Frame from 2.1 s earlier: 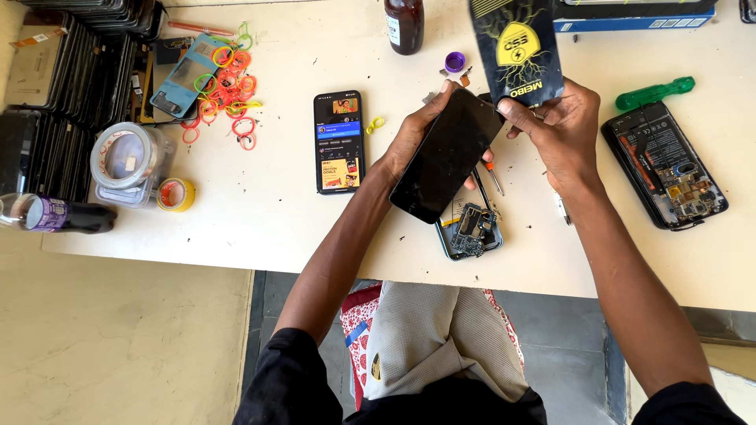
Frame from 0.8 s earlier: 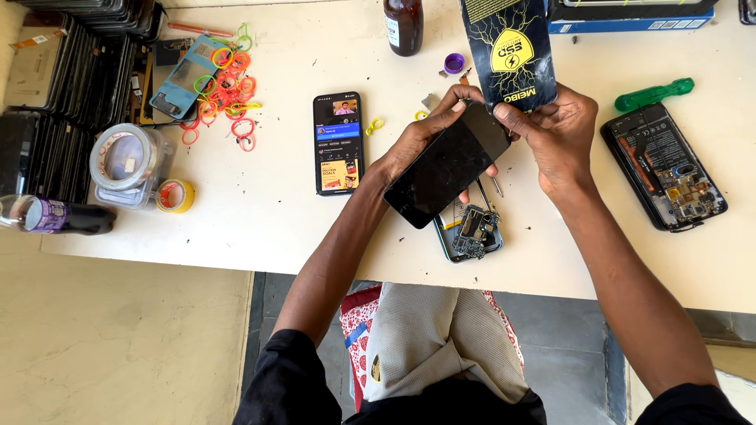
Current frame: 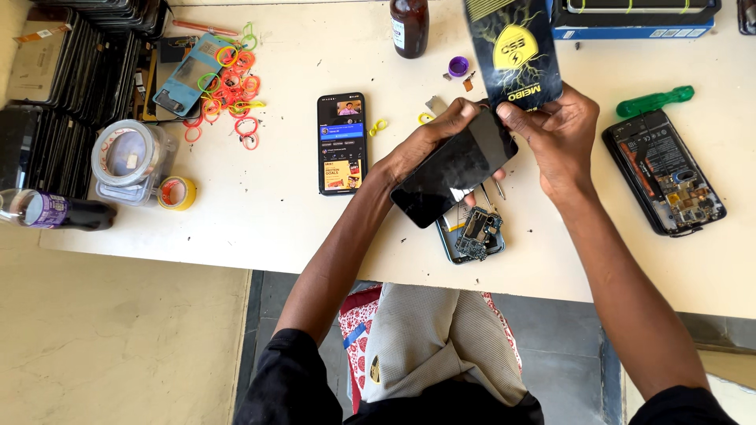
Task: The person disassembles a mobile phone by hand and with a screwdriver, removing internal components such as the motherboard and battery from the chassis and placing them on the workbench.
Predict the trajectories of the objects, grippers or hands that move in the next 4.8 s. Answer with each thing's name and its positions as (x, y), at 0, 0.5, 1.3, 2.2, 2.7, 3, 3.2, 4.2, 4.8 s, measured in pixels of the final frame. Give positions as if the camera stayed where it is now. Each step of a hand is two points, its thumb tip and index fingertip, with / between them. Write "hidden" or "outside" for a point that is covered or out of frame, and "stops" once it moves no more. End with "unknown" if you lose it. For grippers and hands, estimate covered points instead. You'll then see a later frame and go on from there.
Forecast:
black phone display panel: (455, 166) (480, 104) (432, 105) (426, 103) (420, 105) (419, 104) (414, 105) (424, 108) (428, 111)
black and yellow MEIBO card: (514, 45) (620, 24) (573, 53) (548, 48) (508, 56) (501, 56) (486, 64) stops
left hand: (467, 104)/(489, 116) (380, 70)/(472, 68) (462, 109)/(458, 73) (449, 96)/(455, 77) (416, 84)/(456, 92) (382, 80)/(436, 61) (361, 81)/(422, 50) (367, 78)/(435, 76) (374, 71)/(431, 58)
right hand: (502, 110)/(513, 93) (559, 77)/(584, 68) (510, 103)/(517, 100) (504, 110)/(513, 99) (491, 121)/(498, 102) (491, 124)/(496, 104) (482, 133)/(484, 118) (478, 133)/(485, 118) (474, 139)/(483, 125)

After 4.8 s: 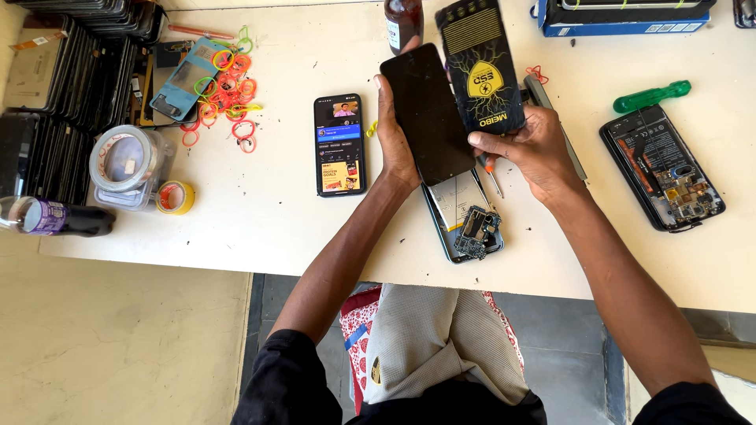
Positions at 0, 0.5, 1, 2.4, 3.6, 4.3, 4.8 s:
black phone display panel: (428, 113) (431, 115) (439, 121) (452, 131) (443, 127) (447, 132) (452, 136)
black and yellow MEIBO card: (481, 68) (485, 66) (493, 61) (521, 60) stops
left hand: (374, 75)/(430, 61) (379, 79)/(429, 66) (392, 76)/(434, 49) (415, 77)/(466, 60) (391, 82)/(442, 56) (397, 82)/(450, 61) (413, 79)/(463, 63)
right hand: (473, 141)/(482, 127) (478, 136)/(485, 123) (479, 129)/(485, 119) (489, 120)/(498, 117) (484, 121)/(491, 110) (479, 122)/(491, 115) (488, 115)/(495, 110)

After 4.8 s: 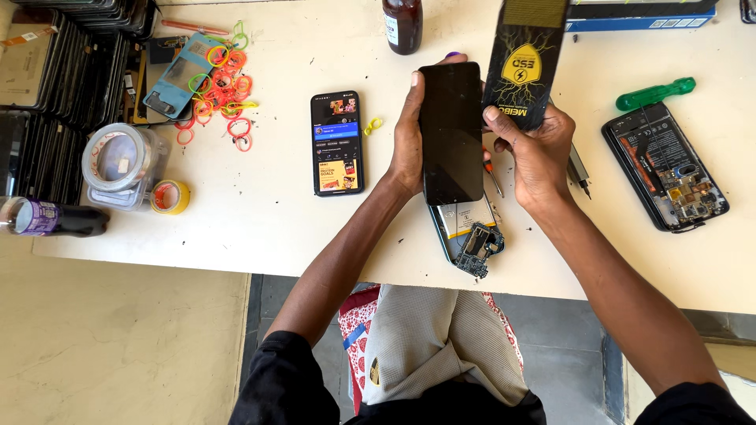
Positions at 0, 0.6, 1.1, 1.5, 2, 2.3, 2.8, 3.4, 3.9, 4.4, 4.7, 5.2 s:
black phone display panel: (451, 133) (458, 139) (456, 138) (455, 141) (456, 141) (460, 144) (463, 146) (455, 145) (446, 153) (441, 160) stops
black and yellow MEIBO card: (523, 59) (537, 55) (534, 53) (531, 51) (538, 48) (545, 46) (554, 42) (546, 32) (526, 45) (501, 57) (496, 61) (491, 57)
left hand: (411, 76)/(462, 59) (424, 77)/(479, 67) (423, 77)/(475, 66) (416, 74)/(480, 68) (423, 75)/(488, 73) (428, 73)/(495, 75) (436, 75)/(502, 75) (435, 74)/(494, 68) (438, 80)/(486, 96) (447, 88)/(486, 110) (451, 92)/(491, 119) (458, 93)/(496, 136)
right hand: (488, 112)/(495, 107) (499, 109)/(508, 108) (495, 108)/(500, 107) (490, 115)/(494, 116) (495, 111)/(499, 114) (500, 108)/(505, 115) (509, 101)/(510, 110) (511, 97)/(513, 102) (502, 110)/(505, 107) (498, 123)/(504, 120) stops

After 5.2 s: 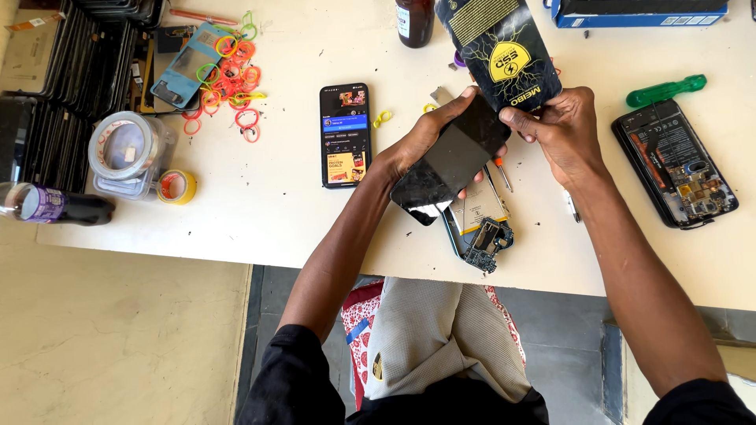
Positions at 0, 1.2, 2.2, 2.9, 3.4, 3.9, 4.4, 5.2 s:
black phone display panel: (450, 159) (453, 163) (453, 152) (448, 128) (426, 139) (423, 153) (434, 151) (431, 115)
black and yellow MEIBO card: (501, 52) (503, 49) (544, 29) (513, 42) (471, 67) (471, 67) (483, 69) (511, 65)
small phone motherboard: (489, 244) (489, 244) (489, 244) (489, 244) (475, 290) (478, 215) (465, 199) (465, 199)
left hand: (467, 87)/(504, 131) (476, 92)/(499, 141) (462, 76)/(512, 106) (414, 62)/(476, 46) (397, 75)/(473, 67) (390, 87)/(472, 81) (391, 80)/(482, 78) (366, 72)/(430, 36)
right hand: (504, 117)/(511, 115) (499, 110)/(507, 110) (513, 90)/(518, 88) (501, 101)/(517, 83) (479, 269)/(482, 238) (467, 212)/(478, 195) (488, 123)/(488, 116) (481, 121)/(484, 99)

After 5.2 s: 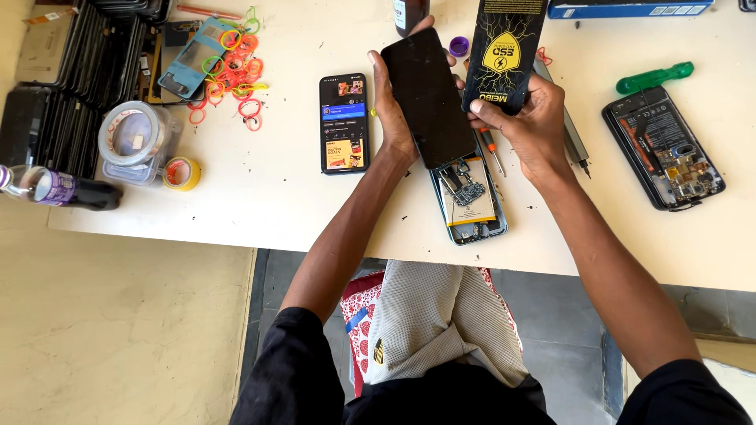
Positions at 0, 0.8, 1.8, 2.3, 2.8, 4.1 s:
black phone display panel: (428, 99) (430, 97) (432, 103) (433, 103) (430, 97) (475, 145)
black and yellow MEIBO card: (504, 48) (503, 53) (490, 72) (489, 75) (518, 48) (475, 64)
left hand: (365, 57)/(427, 22) (369, 59)/(424, 25) (375, 57)/(438, 28) (375, 60)/(438, 26) (379, 55)/(415, 24) (467, 95)/(507, 67)
right hand: (475, 104)/(479, 83) (478, 107)/(482, 102) (479, 112)/(479, 112) (481, 112)/(487, 119) (493, 95)/(504, 112) (511, 78)/(497, 95)

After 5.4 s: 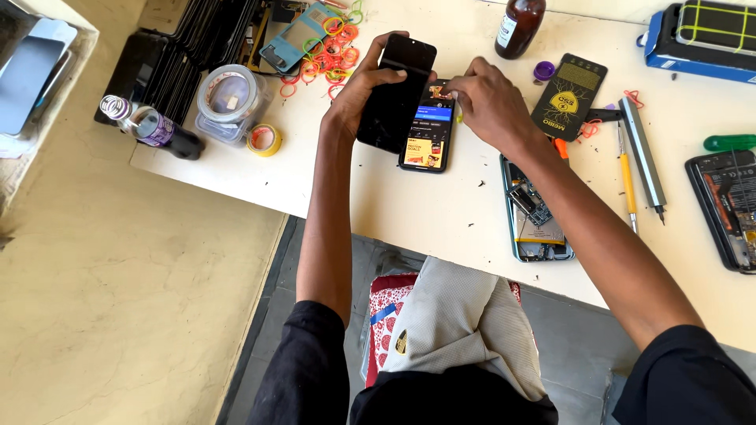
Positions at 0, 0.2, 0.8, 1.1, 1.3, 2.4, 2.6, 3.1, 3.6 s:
black phone display panel: (393, 94) (392, 98) (386, 100) (385, 97) (400, 90) (375, 76) (371, 81) (431, 99) (542, 131)
left hand: (403, 82)/(405, 33) (400, 87)/(403, 36) (393, 90)/(394, 39) (389, 80)/(390, 29) (375, 33)/(406, 22) (346, 20)/(385, 15) (345, 23)/(381, 18) (422, 33)/(465, 36) (578, 67)/(598, 80)
right hand: (457, 95)/(449, 91) (459, 87)/(450, 87) (466, 78)/(454, 76) (467, 83)/(456, 81) (474, 85)/(461, 84) (463, 82)/(457, 85) (458, 85)/(459, 87) (513, 62)/(501, 61) (601, 96)/(609, 89)

